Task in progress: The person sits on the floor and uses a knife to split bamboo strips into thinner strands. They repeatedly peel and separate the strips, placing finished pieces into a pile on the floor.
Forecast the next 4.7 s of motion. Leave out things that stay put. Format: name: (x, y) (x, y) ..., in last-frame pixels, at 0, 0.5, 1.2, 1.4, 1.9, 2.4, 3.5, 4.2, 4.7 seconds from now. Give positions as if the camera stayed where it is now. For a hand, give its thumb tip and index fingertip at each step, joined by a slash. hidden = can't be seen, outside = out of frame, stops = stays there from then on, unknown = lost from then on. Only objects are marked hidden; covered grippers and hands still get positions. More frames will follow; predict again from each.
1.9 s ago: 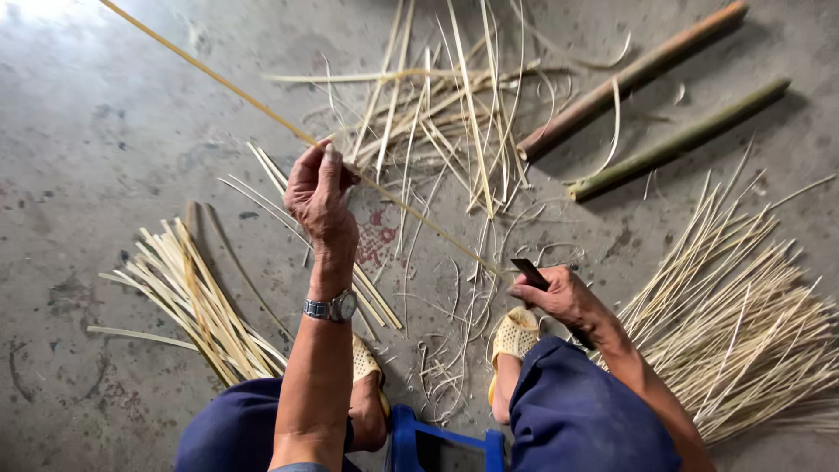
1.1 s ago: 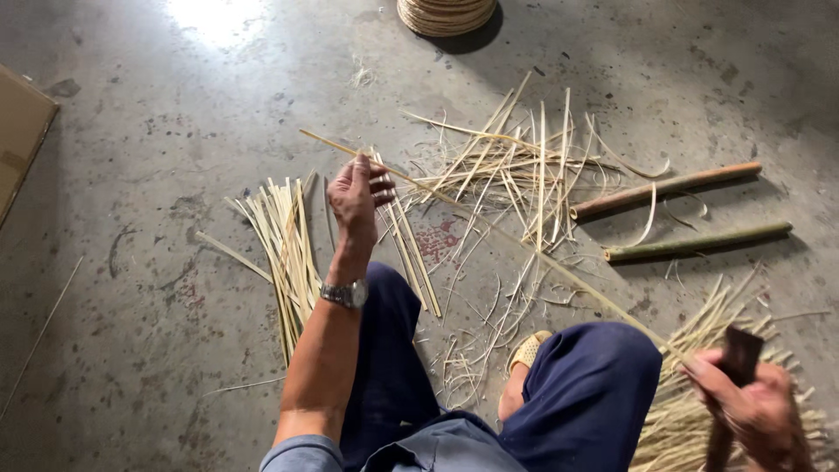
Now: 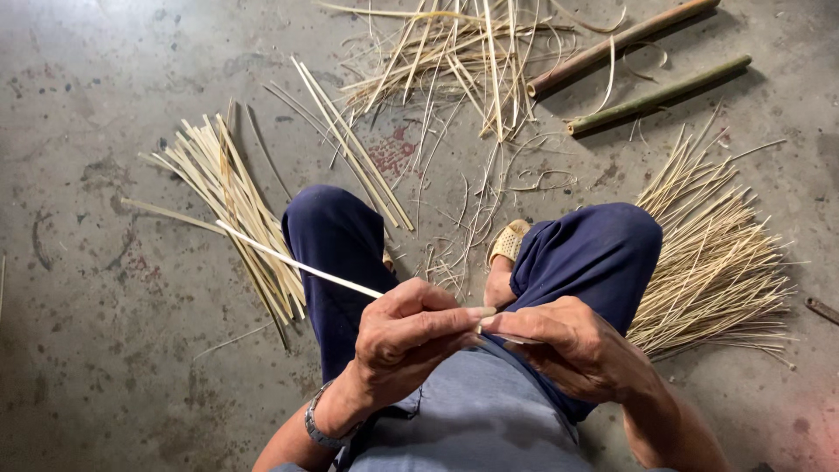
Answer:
knife with wooden handle: (531, 340) (513, 347) (505, 387) (503, 392) (496, 360) (509, 349) (501, 339) (502, 331) (512, 321)
pale bamboo strip: (347, 285) (342, 281) (339, 272) (341, 271) (337, 275) (354, 303) (409, 321) (461, 323) (501, 316)
left hand: (477, 344)/(479, 311) (482, 349)/(478, 322) (478, 370)/(476, 347) (476, 373)/(475, 348) (482, 358)/(480, 329) (452, 347)/(447, 318) (462, 340)/(460, 315) (444, 331)/(445, 307) (428, 323)/(429, 294)
right hand: (513, 350)/(497, 326) (508, 366)/(492, 340) (504, 379)/(489, 359) (503, 383)/(488, 357) (494, 367)/(489, 351) (495, 358)/(482, 335) (486, 348)/(476, 336) (487, 337)/(481, 331) (499, 330)/(495, 324)

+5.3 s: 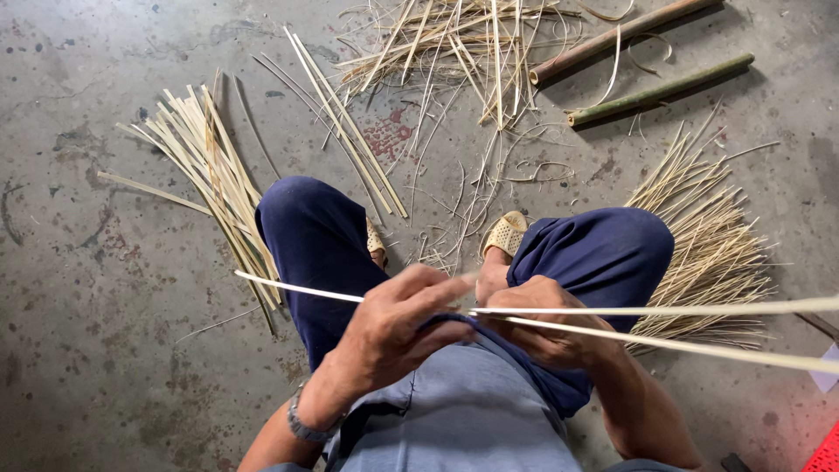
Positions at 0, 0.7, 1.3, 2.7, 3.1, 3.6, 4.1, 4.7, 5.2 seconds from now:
knife with wooden handle: (498, 317) (517, 314) (509, 316) (489, 304) (505, 301) (505, 302) (497, 297) (498, 298) (476, 299)
pale bamboo strip: (531, 316) (546, 313) (551, 316) (577, 306) (578, 301) (585, 303) (601, 290) (617, 292) (637, 311)
left hand: (466, 338)/(464, 283) (426, 321)/(423, 288) (436, 318)/(437, 297) (469, 311)/(471, 292) (442, 307)/(446, 285) (440, 313)/(440, 280) (450, 319)/(450, 276) (444, 309)/(442, 289) (458, 308)/(461, 284)
right hand: (493, 328)/(489, 323) (505, 322)/(502, 320) (497, 325)/(491, 316) (484, 314)/(477, 311) (497, 309)/(483, 302) (504, 314)/(488, 303) (502, 312)/(484, 305) (500, 312)/(484, 307) (469, 312)/(466, 303)

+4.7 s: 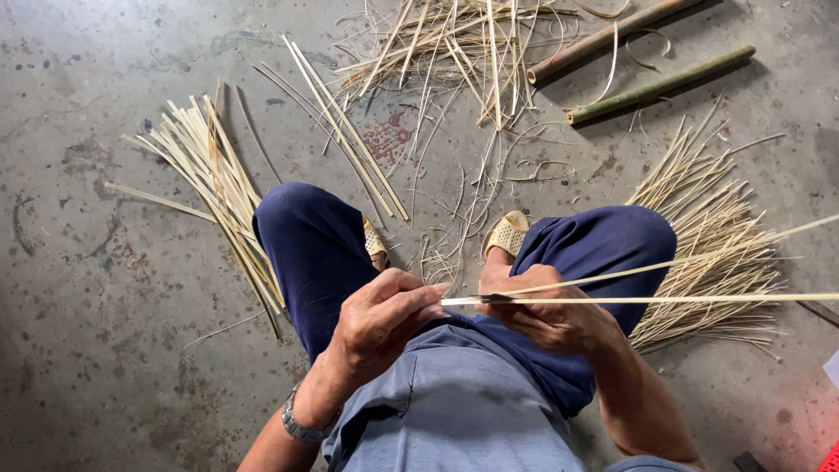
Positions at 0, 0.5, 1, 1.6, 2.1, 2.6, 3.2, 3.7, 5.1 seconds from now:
knife with wooden handle: (499, 299) (477, 299) (476, 287) (563, 322) (520, 281) (507, 281) (561, 326) (618, 392) (591, 311)
pale bamboo strip: (616, 288) (636, 307) (644, 287) (557, 147) (462, 109) (424, 110) (428, 216) (465, 243) (692, 223)
left hand: (442, 309)/(440, 288) (457, 308)/(459, 284) (481, 313)/(485, 250) (512, 218)/(522, 213) (470, 168)/(474, 158) (448, 169)/(457, 166) (358, 120)/(359, 113) (357, 91)/(357, 82) (429, 250)/(420, 240)
right hand: (502, 313)/(486, 308) (470, 313)/(467, 304) (471, 309)/(458, 282) (454, 321)/(456, 315) (486, 265)/(481, 251) (475, 260)/(473, 261) (541, 347)/(546, 353) (598, 407)/(602, 397) (596, 278)/(595, 281)

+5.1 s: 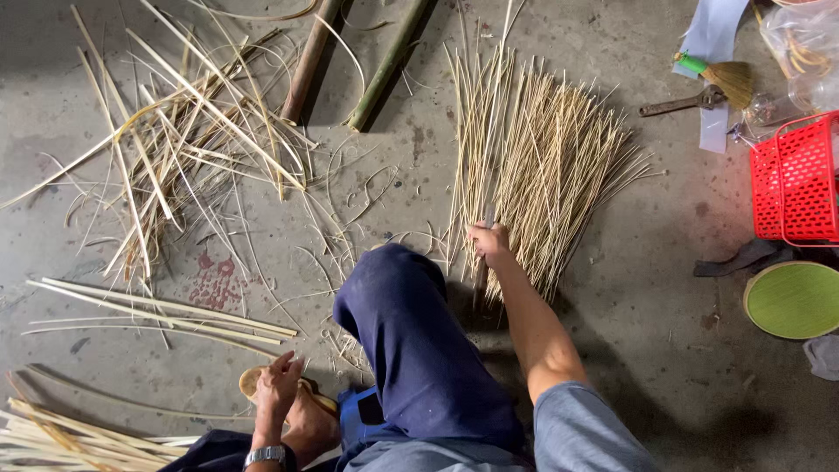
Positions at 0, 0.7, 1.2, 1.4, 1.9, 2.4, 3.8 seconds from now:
knife with wooden handle: (484, 256) (509, 286) (413, 372) (399, 382) (405, 371) (401, 401) (551, 367)
pale bamboo strip: (151, 324) (151, 324) (151, 324) (151, 324) (119, 379) (171, 388) (269, 403)
left hand: (307, 348)/(296, 339) (286, 338)/(284, 337) (283, 360)/(283, 371) (280, 365)/(279, 378) (265, 379)/(262, 384) (261, 348)/(261, 342) outside
right hand: (465, 225)/(468, 227) (490, 247)/(481, 249) (396, 354)/(383, 371) (384, 384)/(380, 397) (403, 388)/(393, 390) (358, 384)/(353, 386) (526, 359)/(518, 363)

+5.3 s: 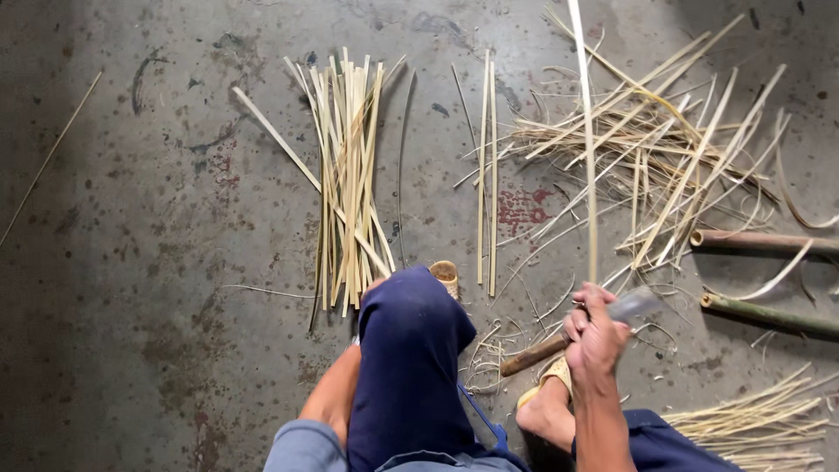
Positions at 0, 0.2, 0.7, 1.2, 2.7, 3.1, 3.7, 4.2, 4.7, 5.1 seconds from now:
knife with wooden handle: (583, 333) (533, 321) (523, 372) (541, 336) outside outside outside outside outside outside
pale bamboo strip: (589, 138) (515, 162) (532, 191) stops
green-skinned bamboo strip: (401, 170) (401, 170) (399, 183) (438, 125) (589, 229) (547, 292) (663, 449) outside outside outside
left hand: (392, 281)/(388, 286) (392, 246)/(385, 251) (407, 242)/(391, 235) (456, 174)/(455, 180) (510, 200)/(457, 132) outside outside outside outside outside
right hand: (593, 289)/(590, 286) (537, 274)/(536, 273) (503, 322)/(501, 326) (526, 292)/(518, 289) (653, 438)/(639, 435) (643, 462)/(630, 455) (676, 458)/(654, 436) outside outside outside

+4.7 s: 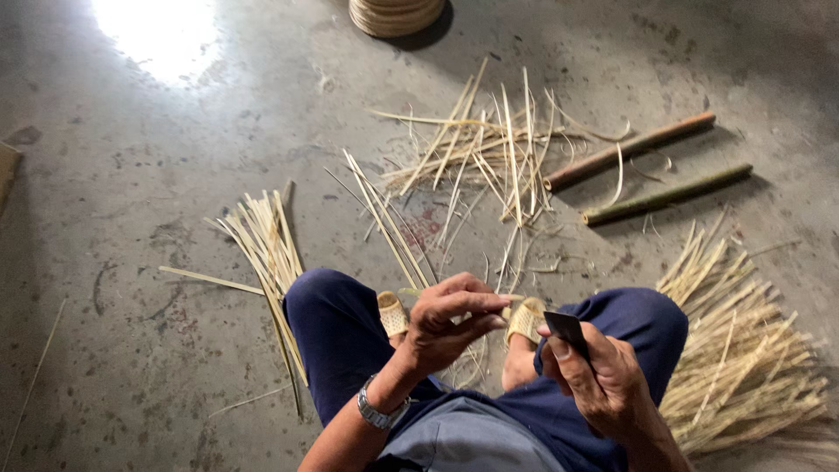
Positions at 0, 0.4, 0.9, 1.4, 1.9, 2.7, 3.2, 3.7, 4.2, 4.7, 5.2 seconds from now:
knife with wooden handle: (573, 344) (552, 363) (543, 372) (533, 386) (529, 400) (527, 406) (526, 400) (528, 392) (556, 379) (609, 362) (564, 355)
green-skinned bamboo strip: (439, 298) (464, 313) (446, 305) (444, 296) (443, 300) (438, 305) (444, 315) (442, 316) (499, 354) (520, 348) (557, 352)
left hand: (503, 326)/(507, 300) (506, 353)/(511, 324) (512, 367)/(519, 335) (509, 372)/(520, 340) (506, 383)/(514, 351) (504, 388)/(514, 359) (505, 395)/(514, 368) (513, 386)/(521, 359) (499, 368)/(509, 340) (485, 359)/(500, 330) (507, 357)/(515, 337)
right hand: (556, 346)/(543, 329) (537, 369)/(527, 340) (531, 380)/(527, 356) (533, 386)/(524, 355) (528, 394)/(518, 368) (528, 406)/(522, 373) (522, 415)/(521, 386) (521, 400)/(527, 386) (547, 392)/(548, 365) (594, 376)/(587, 362) (582, 361)/(551, 341)

